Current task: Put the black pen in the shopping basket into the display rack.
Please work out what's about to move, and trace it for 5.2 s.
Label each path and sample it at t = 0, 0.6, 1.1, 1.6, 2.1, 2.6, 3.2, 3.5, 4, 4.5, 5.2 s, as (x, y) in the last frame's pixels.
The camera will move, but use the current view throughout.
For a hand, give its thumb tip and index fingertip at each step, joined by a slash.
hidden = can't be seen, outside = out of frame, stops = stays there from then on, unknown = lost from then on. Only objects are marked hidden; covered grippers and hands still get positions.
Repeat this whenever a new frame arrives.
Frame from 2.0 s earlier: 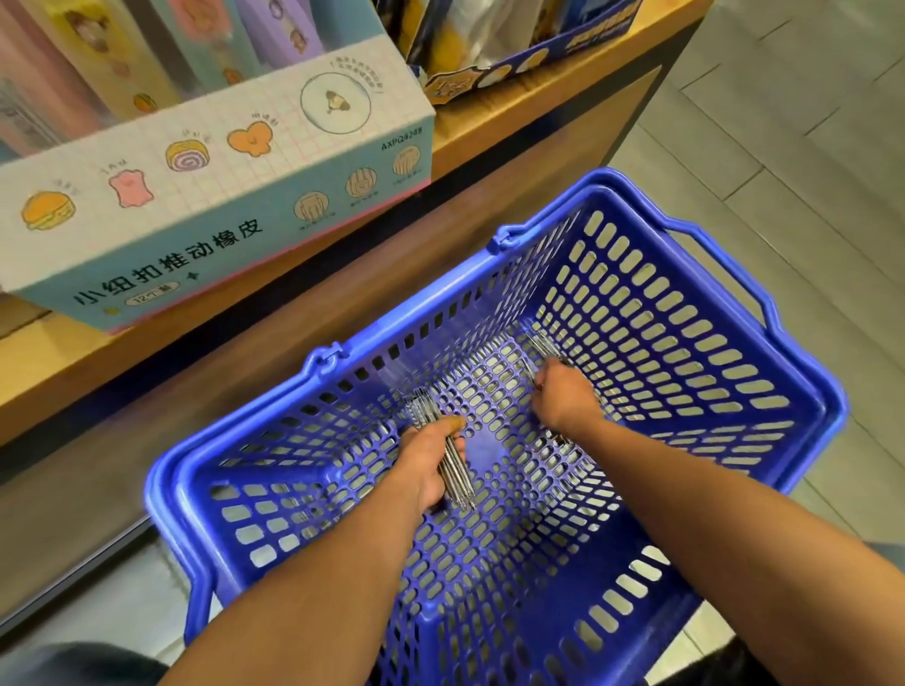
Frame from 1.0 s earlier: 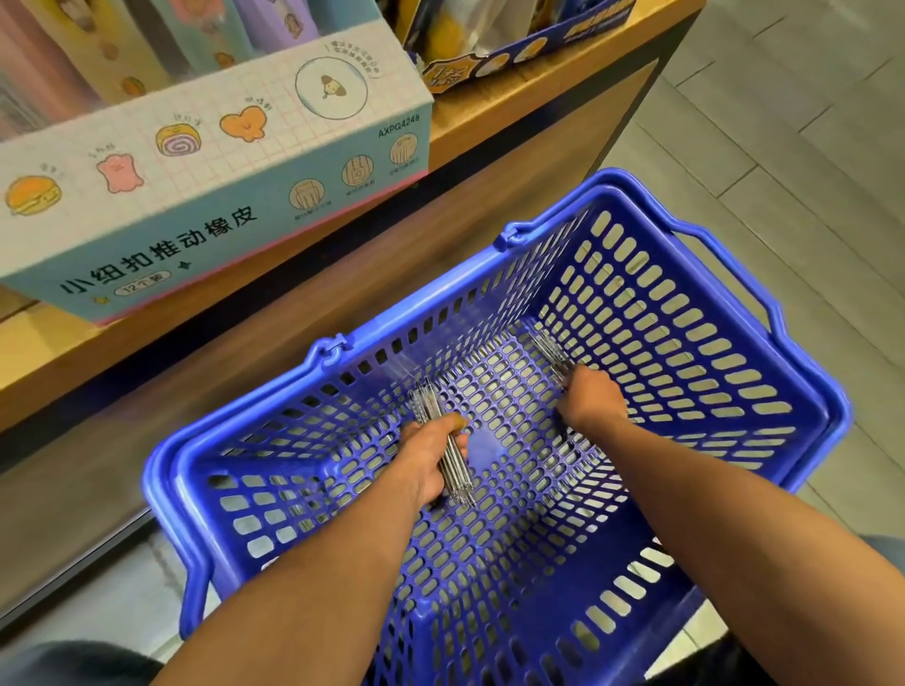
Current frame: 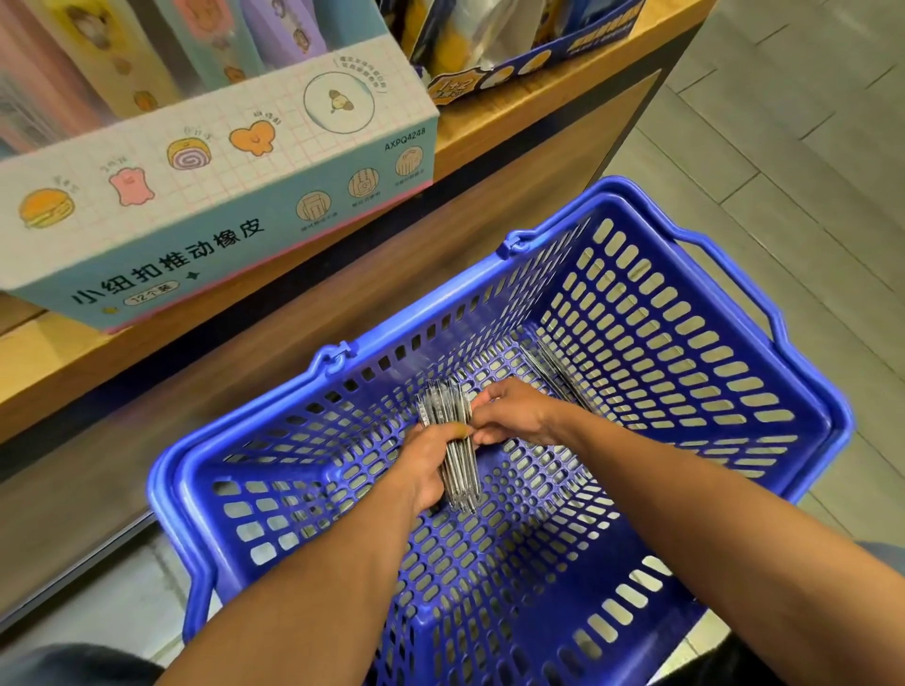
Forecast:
bunch of black and silver pens: (452, 446) (457, 450) (454, 445) (453, 441) (446, 445) (443, 444) (454, 585) hidden hidden hidden hidden
black and silver pen: hidden hidden hidden hidden hidden (531, 363) (874, 431) hidden hidden hidden hidden
left hand: (472, 435)/(471, 431) (474, 443)/(478, 441) (474, 434)/(474, 432) (480, 408)/(478, 417) (466, 423)/(461, 428) (464, 426)/(453, 427) (551, 492)/(522, 496) unknown
right hand: (470, 428)/(468, 422) (425, 336)/(451, 342) (543, 375)/(543, 355) (467, 437)/(470, 433) (540, 358)/(548, 346) (542, 377)/(545, 351) (791, 330)/(866, 327) unknown

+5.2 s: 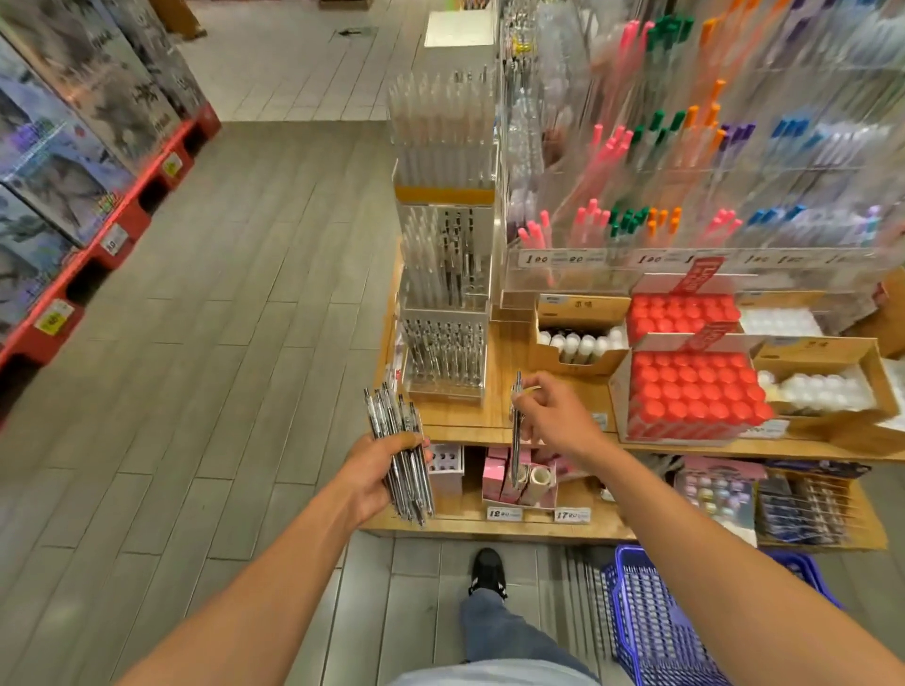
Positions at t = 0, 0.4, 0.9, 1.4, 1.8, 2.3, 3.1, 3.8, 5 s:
bunch of black and silver pens: (402, 454) (385, 408) (371, 381) (364, 373) (364, 367) (368, 367) (360, 379) (364, 375) (357, 391)
black and silver pen: (516, 429) (460, 359) (428, 338) (422, 343) hidden hidden hidden hidden hidden
black and silver pen: hidden hidden hidden hidden (389, 362) (388, 356) (405, 338) hidden hidden
left hand: (422, 442)/(427, 443) (404, 396)/(405, 398) (392, 374)/(399, 379) (385, 367)/(393, 377) (388, 360)/(398, 365) (393, 364)/(404, 370) (381, 370)/(389, 377) (383, 363)/(397, 369) (375, 380)/(386, 386)
right hand: (514, 395)/(513, 387) (470, 325)/(472, 335) (428, 332)/(432, 326) (423, 341)/(423, 343) (403, 333)/(403, 328) (407, 319)/(408, 315) (412, 326)/(414, 323) (397, 333)/(403, 326) (398, 319)/(400, 316)

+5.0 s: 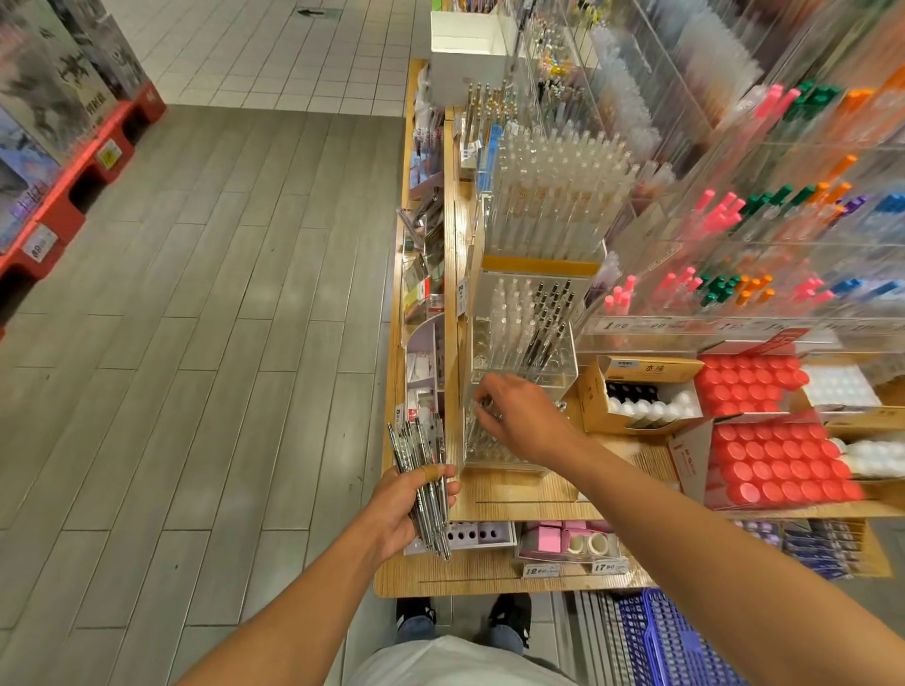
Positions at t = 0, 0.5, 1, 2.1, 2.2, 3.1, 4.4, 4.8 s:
bunch of black and silver pens: (423, 484) (427, 484) (467, 487) (471, 517) (470, 516) (434, 508) (499, 507) (488, 508)
black and silver pen: hidden hidden hidden hidden hidden hidden (537, 492) (552, 458)
left hand: (445, 471)/(454, 475) (456, 476)/(460, 479) (495, 483)/(497, 478) (500, 502)/(501, 491) (499, 502)/(499, 491) (464, 490)/(464, 478) (531, 499)/(541, 501) (518, 495)/(515, 488)
right hand: (478, 405)/(479, 401) (481, 414)/(479, 416) (497, 427)/(492, 414) (564, 439)/(568, 441) (557, 441)/(558, 439) (487, 421)/(480, 429) (557, 454)/(534, 431) (583, 418)/(590, 419)

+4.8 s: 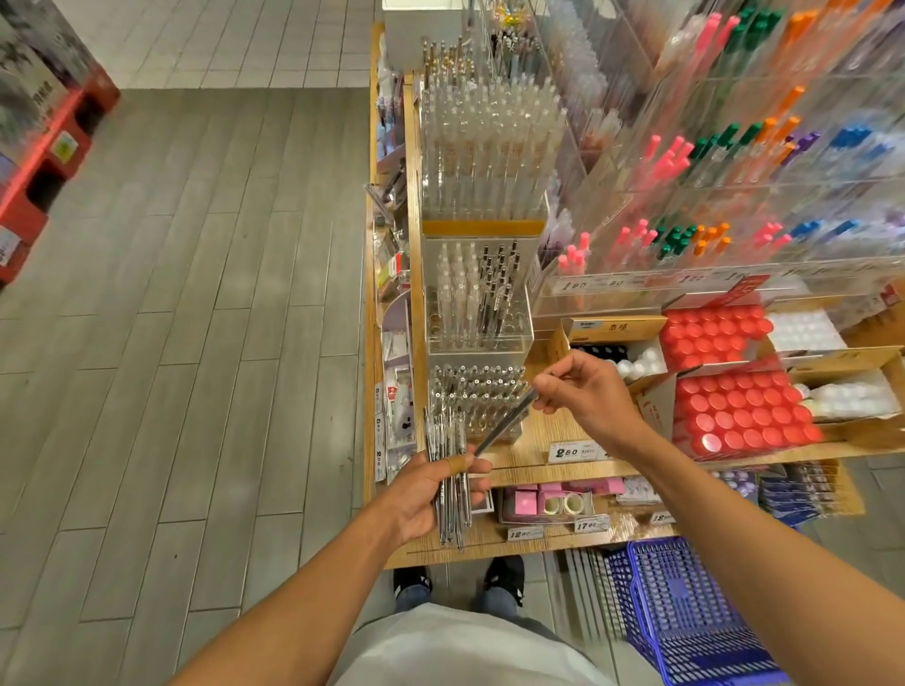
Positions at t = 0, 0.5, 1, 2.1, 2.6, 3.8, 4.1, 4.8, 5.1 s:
bunch of black and silver pens: (450, 477) (439, 483) (444, 480) (431, 487) (439, 484) (424, 484) (432, 484) (439, 479) (439, 477)
black and silver pen: (506, 423) (517, 406) (509, 411) hidden hidden hidden hidden hidden hidden
left hand: (477, 461)/(478, 456) (464, 468)/(468, 458) (475, 467)/(466, 456) (456, 472)/(457, 460) (464, 469)/(464, 459) (451, 470)/(456, 458) (459, 474)/(462, 462) (466, 463)/(468, 452) (464, 461)/(470, 450)
right hand: (534, 381)/(543, 381) (510, 399)/(529, 399) (501, 416)/(515, 406) (501, 397)/(505, 395) (500, 406)/(501, 404) (501, 389)/(508, 390) (488, 401)/(497, 401) (507, 422)/(493, 422) (501, 424)/(490, 423)

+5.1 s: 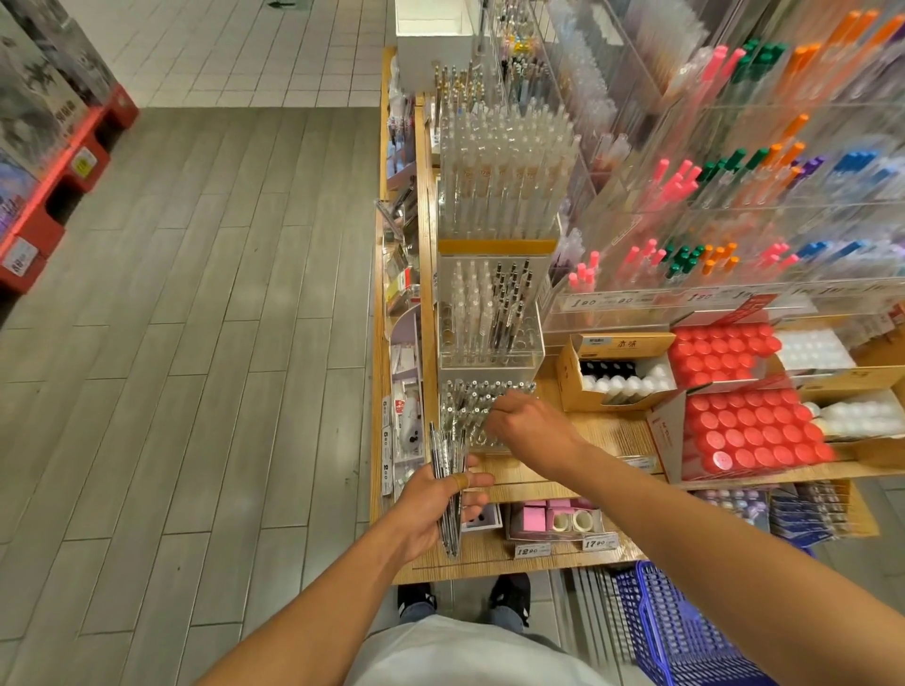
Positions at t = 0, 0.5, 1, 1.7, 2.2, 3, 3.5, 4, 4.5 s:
bunch of black and silver pens: (450, 491) (454, 482) (431, 492) (433, 491) (442, 482) (412, 477) (418, 482) (420, 483) (429, 481)
left hand: (475, 475)/(481, 464) (480, 461)/(496, 453) (450, 464)/(463, 456) (450, 457)/(452, 455) (463, 457)/(471, 457) (425, 454)/(439, 457) (432, 459)/(445, 461) (434, 463)/(446, 463) (446, 459)/(458, 455)
right hand: (512, 439)/(500, 438) (485, 431)/(466, 419) (494, 384)/(495, 385) (488, 423)/(492, 422) (479, 436)/(470, 418) (493, 403)/(490, 393) (478, 420)/(476, 411) (477, 419)/(476, 411) (466, 433)/(468, 430)

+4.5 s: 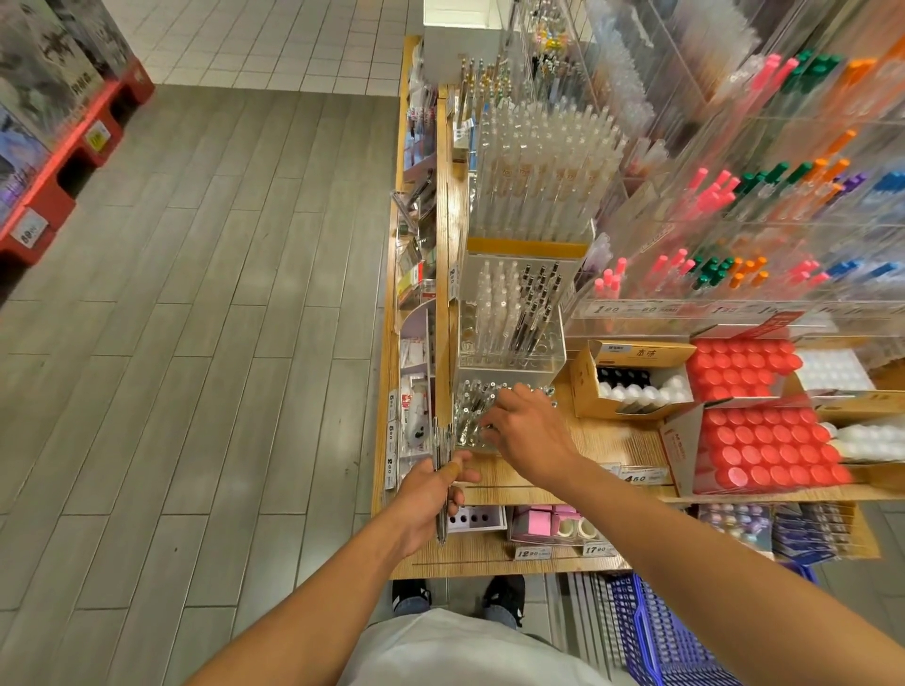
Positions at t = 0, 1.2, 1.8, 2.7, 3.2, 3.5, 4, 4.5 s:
bunch of black and silver pens: (441, 481) (422, 462) (442, 423) hidden hidden hidden hidden hidden
left hand: (460, 460)/(471, 456) (412, 433)/(432, 438) (438, 422)/(442, 419) (457, 445)/(449, 433) (445, 381)/(445, 357) (452, 384)/(455, 365) (453, 402)/(463, 392) (459, 413)/(468, 396)
right hand: (482, 434)/(484, 431) (480, 422)/(475, 414) (478, 439)/(476, 436) (545, 389)/(561, 369) (556, 358)/(558, 337) (563, 360)/(559, 336) (496, 396)/(494, 380) (483, 399)/(483, 394)

